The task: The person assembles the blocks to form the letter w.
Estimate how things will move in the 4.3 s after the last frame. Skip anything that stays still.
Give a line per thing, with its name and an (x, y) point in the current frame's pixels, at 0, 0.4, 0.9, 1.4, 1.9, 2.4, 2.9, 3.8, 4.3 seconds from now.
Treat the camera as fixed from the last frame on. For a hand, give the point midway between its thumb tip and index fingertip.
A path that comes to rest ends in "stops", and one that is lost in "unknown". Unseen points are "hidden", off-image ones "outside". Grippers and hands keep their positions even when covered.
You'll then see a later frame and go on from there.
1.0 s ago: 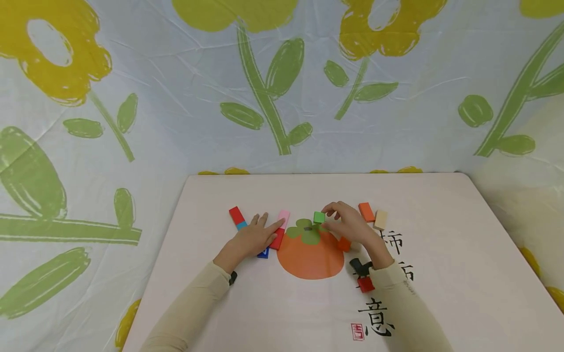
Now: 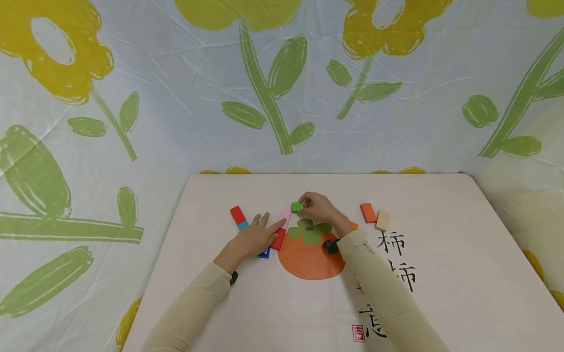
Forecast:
right hand: (300, 209) (300, 210) (300, 210) (300, 210) (314, 207) (337, 218) (359, 229) (364, 243) (368, 239)

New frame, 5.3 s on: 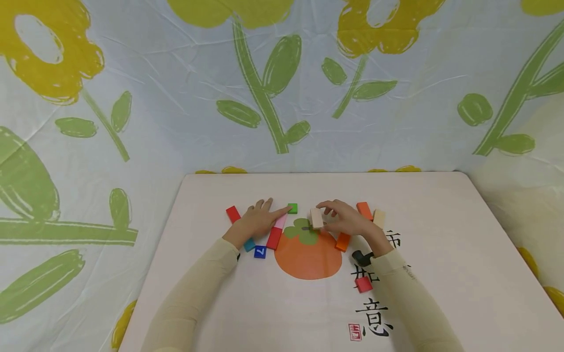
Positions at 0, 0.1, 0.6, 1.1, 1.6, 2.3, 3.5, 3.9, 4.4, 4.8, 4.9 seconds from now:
pale cream rectangular block: (316, 218) (312, 217) (305, 220) stops
right hand: (321, 219) (317, 218) (309, 221) (308, 221) (308, 221) (308, 221) (341, 222) (356, 223) (374, 222) (381, 219) (383, 220)

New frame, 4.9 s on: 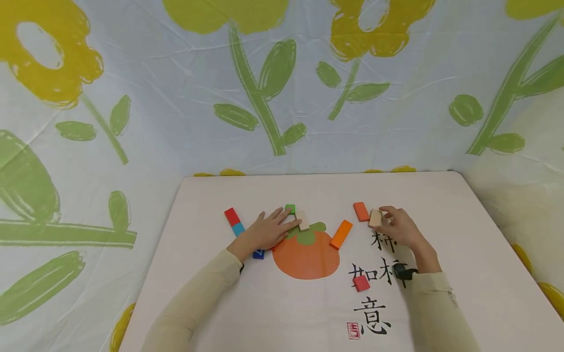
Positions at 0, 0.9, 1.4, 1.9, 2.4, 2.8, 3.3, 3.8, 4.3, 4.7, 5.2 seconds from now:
tan wooden rectangular block: (375, 218) (375, 219) (352, 225) (325, 231) (311, 236) stops
right hand: (379, 219) (380, 221) (357, 227) (330, 233) (314, 238) (312, 239) (314, 240) (314, 241) (314, 241) (322, 238) (340, 249)

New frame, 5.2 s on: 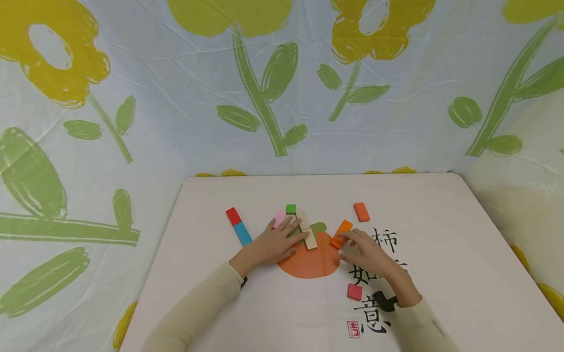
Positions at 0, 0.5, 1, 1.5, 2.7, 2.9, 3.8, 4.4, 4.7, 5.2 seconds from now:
pinkish-red square block: (354, 291) (354, 291) (354, 291) (354, 291) (330, 256) (325, 254) stops
right hand: (340, 248) (352, 271) (355, 282) (355, 290) (333, 258) (329, 257) (328, 254) (327, 254) (334, 249) (351, 233)

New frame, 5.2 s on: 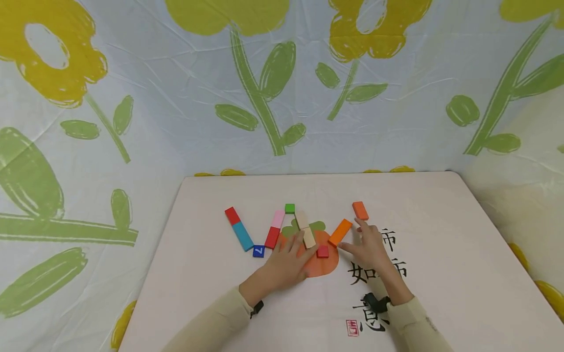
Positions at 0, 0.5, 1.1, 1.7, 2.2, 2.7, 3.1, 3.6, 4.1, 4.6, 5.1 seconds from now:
right hand: (350, 232) (346, 236) (342, 233) (341, 235) (340, 236) (340, 235) (341, 236) (341, 237) (363, 216) (367, 210) (365, 211)

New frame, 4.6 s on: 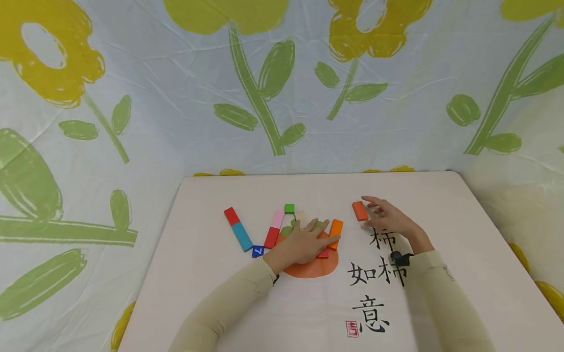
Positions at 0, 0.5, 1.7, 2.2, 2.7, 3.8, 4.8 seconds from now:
short coral-orange block: (360, 210) (360, 210) (360, 208) (355, 209) (347, 208) (339, 211) (339, 211)
right hand: (367, 210) (365, 211) (364, 210) (359, 210) (351, 210) (346, 212) (346, 211)

